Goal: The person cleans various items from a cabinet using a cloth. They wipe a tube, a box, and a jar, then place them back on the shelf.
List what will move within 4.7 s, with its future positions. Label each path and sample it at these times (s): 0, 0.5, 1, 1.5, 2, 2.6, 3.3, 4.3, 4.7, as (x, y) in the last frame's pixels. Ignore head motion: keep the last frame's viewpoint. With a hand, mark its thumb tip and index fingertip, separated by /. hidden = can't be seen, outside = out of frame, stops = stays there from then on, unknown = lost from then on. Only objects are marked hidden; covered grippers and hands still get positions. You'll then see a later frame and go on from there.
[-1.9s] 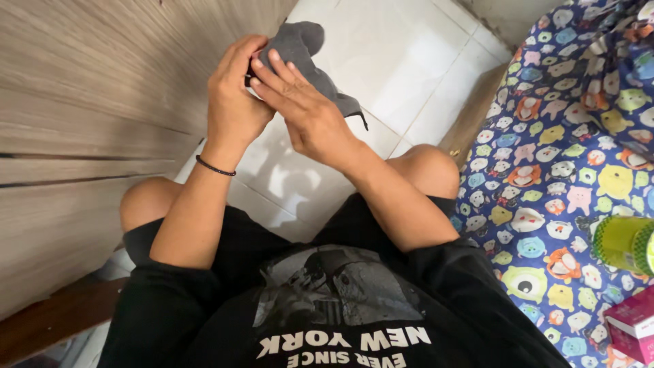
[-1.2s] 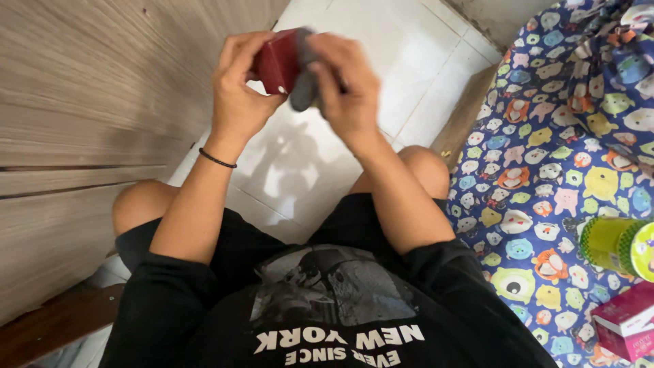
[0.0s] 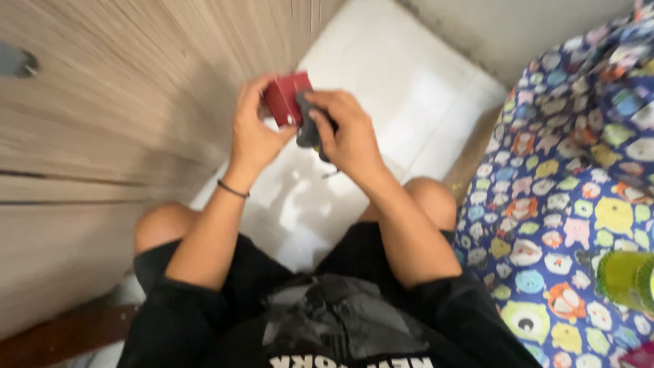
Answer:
small dark red box: (288, 98) (291, 101) (299, 111) (283, 89) (301, 88) (313, 80) (294, 94) (276, 62) (332, 69)
gray and yellow cloth: (310, 125) (312, 129) (321, 141) (302, 139) (315, 121) (310, 123) (341, 102) (331, 104) (346, 154)
left hand: (301, 118)/(275, 74) (303, 123)/(278, 78) (304, 128)/(286, 85) (291, 106)/(277, 65) (307, 111)/(298, 67) (298, 114)/(305, 76) (304, 123)/(273, 62) (294, 90)/(256, 24) (353, 103)/(315, 43)
right hand: (313, 111)/(308, 94) (319, 107)/(316, 93) (332, 98)/(330, 85) (302, 132)/(286, 122) (323, 102)/(321, 89) (321, 99)/(322, 88) (353, 96)/(354, 86) (383, 73)/(387, 54) (342, 120)/(366, 55)

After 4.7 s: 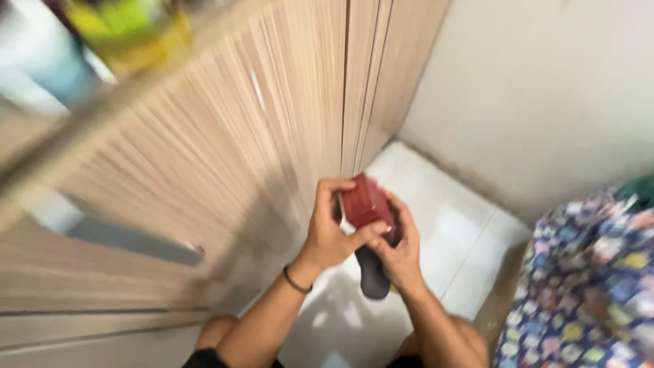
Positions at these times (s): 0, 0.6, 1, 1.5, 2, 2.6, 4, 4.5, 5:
small dark red box: (366, 203) (299, 278) hidden hidden hidden hidden hidden hidden hidden
gray and yellow cloth: (374, 271) (385, 327) outside outside outside outside outside outside outside
left hand: (381, 228)/(353, 187) (312, 319)/(242, 251) unknown
right hand: (372, 241)/(388, 194) (341, 284)/(335, 205) unknown

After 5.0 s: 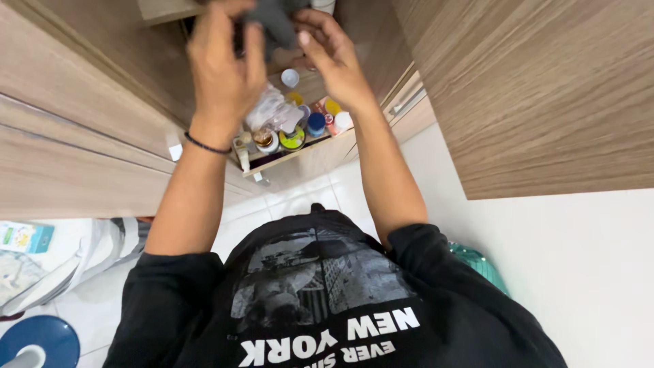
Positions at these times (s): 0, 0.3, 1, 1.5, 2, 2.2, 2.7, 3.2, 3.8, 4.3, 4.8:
gray and yellow cloth: (271, 22) (320, 88) (328, 193) (331, 185) (383, 176) (376, 174) (369, 182) (356, 167) (325, 164) (320, 173) (311, 176)
round yellow jar with brown rim: (291, 137) (291, 137) (291, 137) (291, 137) (291, 137) (291, 137) (295, 134) (286, 143) (297, 176) (295, 171) (291, 166)
left hand: (256, 29)/(249, 16) (305, 131)/(301, 118) (313, 196)/(314, 189) (323, 174)/(323, 167) (295, 166)/(290, 154) (300, 157)/(280, 135) (306, 147)/(288, 127) (284, 162)/(285, 130) (316, 211)/(299, 143) (313, 204)/(296, 138) (309, 197)/(291, 134)
right hand: (304, 38)/(300, 21) (344, 106)/(351, 67) (347, 186)/(353, 181) (346, 192)/(343, 181) (378, 155)/(382, 157) (378, 156)/(385, 160) (376, 172)/(379, 174) (377, 158)/(376, 155) (334, 193)/(325, 184) (327, 201)/(325, 202) (321, 194)/(317, 182)

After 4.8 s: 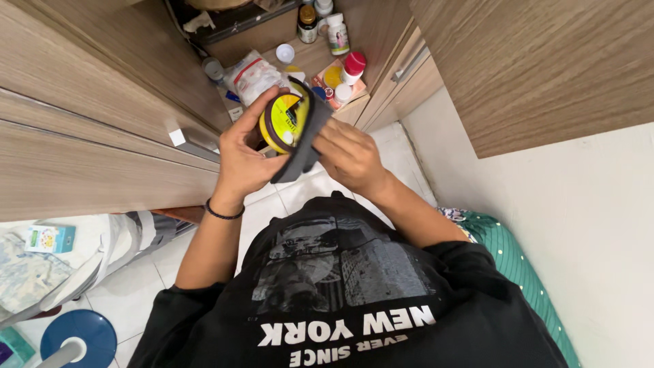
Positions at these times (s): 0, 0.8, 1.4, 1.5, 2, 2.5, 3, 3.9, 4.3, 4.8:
gray and yellow cloth: (306, 133) (299, 132) (328, 123) (314, 125) (315, 111) (313, 100) (350, 116) (337, 148) (346, 109) (328, 146)
round yellow jar with brown rim: (283, 122) (274, 114) (293, 118) (292, 114) (294, 120) (292, 111) (267, 95) (313, 122) (317, 112) (329, 116)
left hand: (305, 153)/(280, 87) (295, 141)/(267, 81) (296, 132)/(262, 80) (294, 132)/(278, 87) (297, 132)/(290, 93) (293, 124)/(291, 87) (266, 99)/(253, 71) (283, 142)/(312, 93) (299, 131)/(306, 77) (310, 138)/(312, 71)
right hand: (318, 151)/(312, 136) (316, 139)/(307, 131) (337, 130)/(337, 106) (326, 135)/(325, 108) (325, 109)/(322, 84) (333, 108)/(327, 84) (360, 91)/(357, 73) (349, 109)/(344, 90) (348, 114)/(352, 96) (355, 103)/(353, 77)

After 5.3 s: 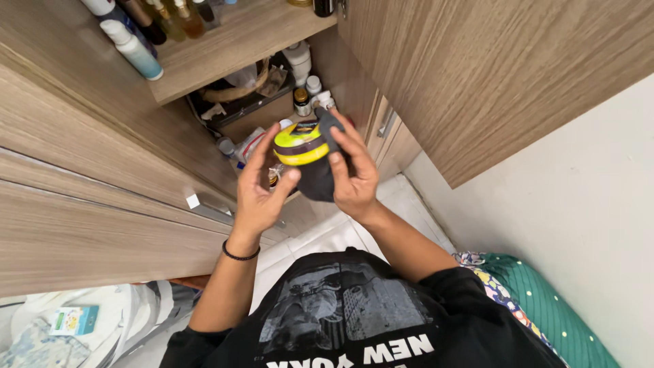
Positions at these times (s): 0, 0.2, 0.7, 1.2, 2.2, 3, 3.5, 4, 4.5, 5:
gray and yellow cloth: (322, 164) (315, 173) (310, 144) (320, 173) (313, 174) (320, 130) (329, 143) (285, 150) (297, 171) (306, 172)
round yellow jar with brown rim: (300, 143) (299, 152) (291, 170) (299, 150) (290, 144) (294, 138) (273, 134) (274, 162) (275, 152) (285, 155)
left hand: (297, 170)/(280, 130) (298, 165)/(285, 141) (296, 173)/(287, 155) (300, 162)/(287, 141) (291, 162)/(276, 136) (304, 148)/(289, 124) (279, 149)/(266, 123) (286, 162)/(271, 135) (290, 156)/(272, 131) (298, 173)/(285, 126)
right hand: (330, 154)/(327, 130) (334, 150)/(330, 126) (310, 171)/(297, 159) (325, 143)/(319, 126) (327, 150)/(320, 127) (319, 146)/(319, 125) (332, 143)/(344, 120) (295, 156)/(274, 143) (295, 149)/(286, 127) (304, 148)/(300, 123)

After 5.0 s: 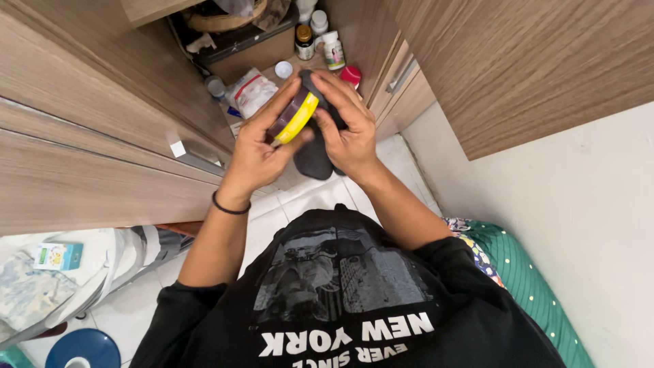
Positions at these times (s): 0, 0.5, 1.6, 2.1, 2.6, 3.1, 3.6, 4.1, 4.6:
gray and yellow cloth: (316, 138) (295, 109) (279, 104) (319, 173) (341, 178) (325, 182) (247, 160) (236, 138) (250, 11)
round yellow jar with brown rim: (294, 117) (281, 126) (265, 133) (281, 111) (300, 112) (297, 100) outside hidden hidden
left hand: (307, 139)/(298, 82) (298, 128)/(286, 96) (285, 123)/(273, 96) (291, 124)/(280, 92) (312, 138)/(310, 105) (310, 146)/(308, 122) (240, 152)/(217, 136) (237, 134)/(222, 113) (247, 12)/outside
right hand: (316, 111)/(315, 80) (306, 128)/(289, 107) (295, 130)/(277, 115) (326, 147)/(315, 145) (299, 151)/(314, 77) (297, 134)/(313, 74) (287, 4)/outside unknown

